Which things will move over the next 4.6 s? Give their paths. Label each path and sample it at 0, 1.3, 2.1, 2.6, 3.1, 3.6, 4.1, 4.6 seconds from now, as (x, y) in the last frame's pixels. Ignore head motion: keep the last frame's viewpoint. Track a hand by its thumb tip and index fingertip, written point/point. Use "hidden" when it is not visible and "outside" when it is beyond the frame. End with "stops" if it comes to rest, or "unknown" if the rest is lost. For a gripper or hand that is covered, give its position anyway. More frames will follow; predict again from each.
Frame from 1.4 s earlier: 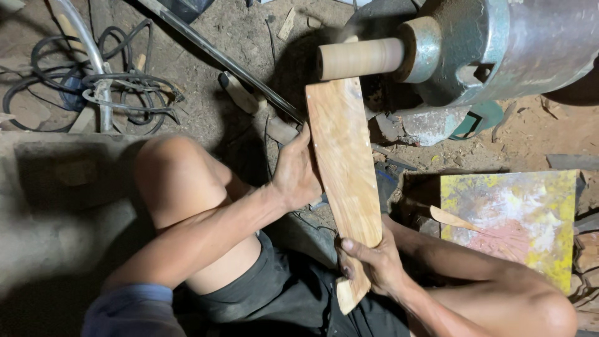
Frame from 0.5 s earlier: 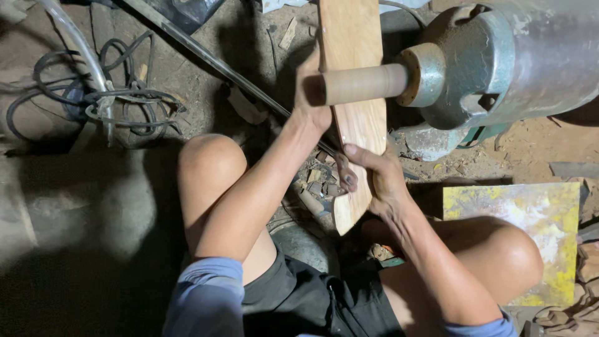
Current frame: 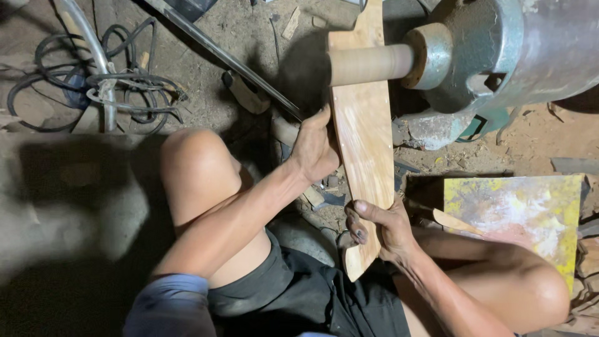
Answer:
carved wooden knife sheath: (364, 140) (361, 112) (351, 180) (338, 77) (346, 154) (319, 162) (323, 143) (338, 112)
left hand: (331, 100)/(358, 98) (319, 61)/(352, 64) (315, 130)/(347, 130) (288, 19)/(317, 15) (304, 103)/(338, 101) (285, 120)/(311, 119) (263, 88)/(313, 78) (307, 71)/(344, 70)
right hand: (358, 205)/(354, 197) (352, 176)/(351, 173) (351, 250)/(348, 235) (340, 140)/(342, 133) (348, 224)/(344, 212) (347, 216)/(333, 204) (346, 193)/(343, 169) (344, 164)/(342, 144)

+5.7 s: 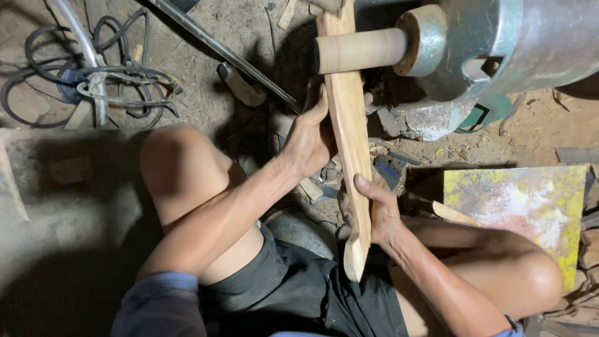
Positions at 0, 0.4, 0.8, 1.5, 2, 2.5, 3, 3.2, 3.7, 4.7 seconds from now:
carved wooden knife sheath: (349, 129) (343, 157) (336, 149) (314, 64) (329, 55) (341, 87) (343, 135) (347, 146) (347, 107) (345, 110)
left hand: (326, 90)/(358, 83) (300, 101)/(351, 104) (294, 91)/(332, 90) (292, 22)/(292, 30) (301, 1)/(326, 10) (321, 26)/(343, 50) (328, 94)/(341, 85) (333, 112)/(346, 108) (338, 67)/(351, 73) (333, 82)/(347, 80)
right hand: (357, 178)/(351, 174) (344, 215)/(342, 196) (342, 198)/(332, 170) (313, 138)/(319, 124) (317, 115)/(322, 104) (336, 168)/(347, 129) (337, 222)/(345, 193) (343, 239)/(349, 212) (345, 198)/(353, 164) (340, 207)/(348, 175)

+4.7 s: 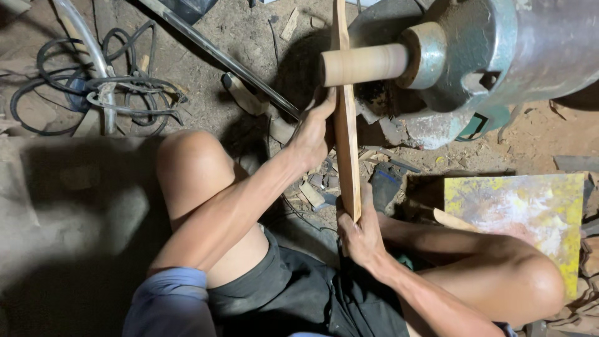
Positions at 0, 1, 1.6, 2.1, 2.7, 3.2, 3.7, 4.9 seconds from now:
carved wooden knife sheath: (346, 120) (349, 104) (339, 66) (341, 110) (343, 160) (300, 150) (286, 209) (327, 6)
left hand: (335, 93)/(348, 91) (335, 79)/(350, 77) (320, 22)/(338, 31) (333, 77)/(345, 77) (331, 123)/(348, 123) (252, 122)/(283, 119) (276, 186)/(284, 194) outside
right hand: (342, 215)/(350, 183) (355, 200)/(359, 167) (342, 154)/(350, 110) (346, 204)/(352, 168) (349, 249)/(352, 212) (369, 216)/(362, 205) (331, 167)/(339, 126) (343, 81)/(339, 84)

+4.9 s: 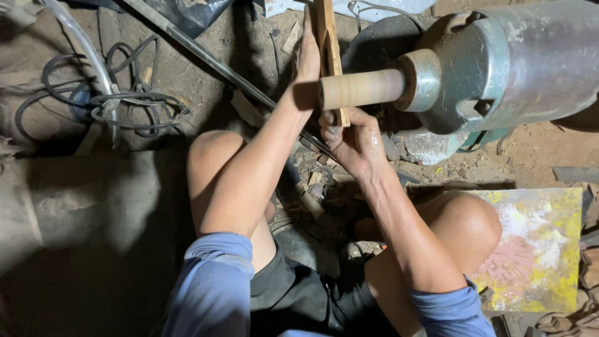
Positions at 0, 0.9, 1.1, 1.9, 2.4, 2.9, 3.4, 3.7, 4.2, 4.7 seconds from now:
carved wooden knife sheath: (327, 33) (323, 33) (321, 30) (329, 53) (345, 92) (343, 53) (333, 27) (328, 19) (336, 44) (337, 118)
left hand: (305, 13)/(321, 18) (299, 6)/(325, 17) (299, 8)/(321, 17) (308, 44)/(336, 64) (323, 84)/(362, 104) (319, 52)/(351, 56) (314, 14)/(350, 27) (306, 16)/(348, 25) (317, 46)/(347, 47) (318, 119)/(361, 123)
right hand: (342, 107)/(338, 110) (344, 85)/(338, 87) (346, 83)/(337, 86) (348, 121)/(337, 124) (347, 180)/(344, 167) (359, 133)/(344, 119) (350, 96)/(341, 95) (354, 89)/(343, 86) (353, 125)/(339, 115) (344, 203)/(333, 193)

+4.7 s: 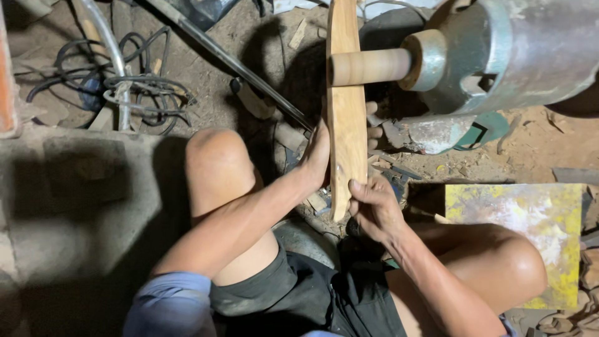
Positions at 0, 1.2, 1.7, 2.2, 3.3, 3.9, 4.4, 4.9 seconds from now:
carved wooden knife sheath: (347, 98) (350, 8) (355, 17) (353, 93) (342, 22) (317, 42) (327, 7) (322, 2)
left hand: (330, 98)/(370, 105) (337, 28)/(368, 38) (338, 50)/(368, 60) (335, 122)/(356, 131) (327, 38)/(334, 40) (319, 72)/(295, 62) (320, 22)/(299, 30) (317, 14)/(297, 23)
right hand: (353, 181)/(342, 173) (367, 83)/(356, 82) (367, 92)/(354, 97) (353, 175)/(340, 175) (355, 98)/(345, 97) (326, 159)/(345, 115) (330, 103)/(327, 86) (327, 92)/(324, 80)

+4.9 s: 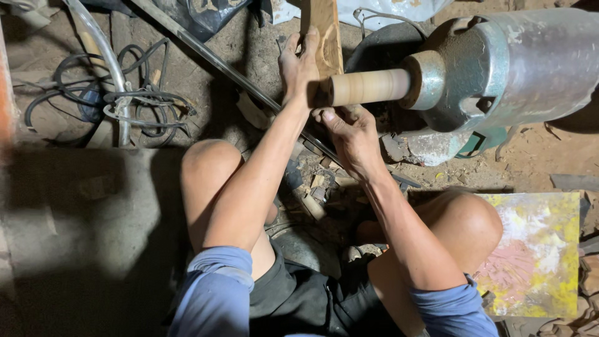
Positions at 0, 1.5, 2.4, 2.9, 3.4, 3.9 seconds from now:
carved wooden knife sheath: (321, 21) (324, 37) (320, 70) (313, 44) (315, 76) (315, 72)
left hand: (316, 31)/(295, 36) (313, 46)/(300, 41) (306, 97)/(311, 91) (301, 53)/(299, 51) (303, 101)/(297, 90) (302, 82)/(285, 76)
right hand: (326, 112)/(323, 100) (326, 122)/(325, 111) (324, 170)/(325, 145) (322, 122)/(313, 119) (318, 176)/(318, 148) (326, 155)/(320, 146)

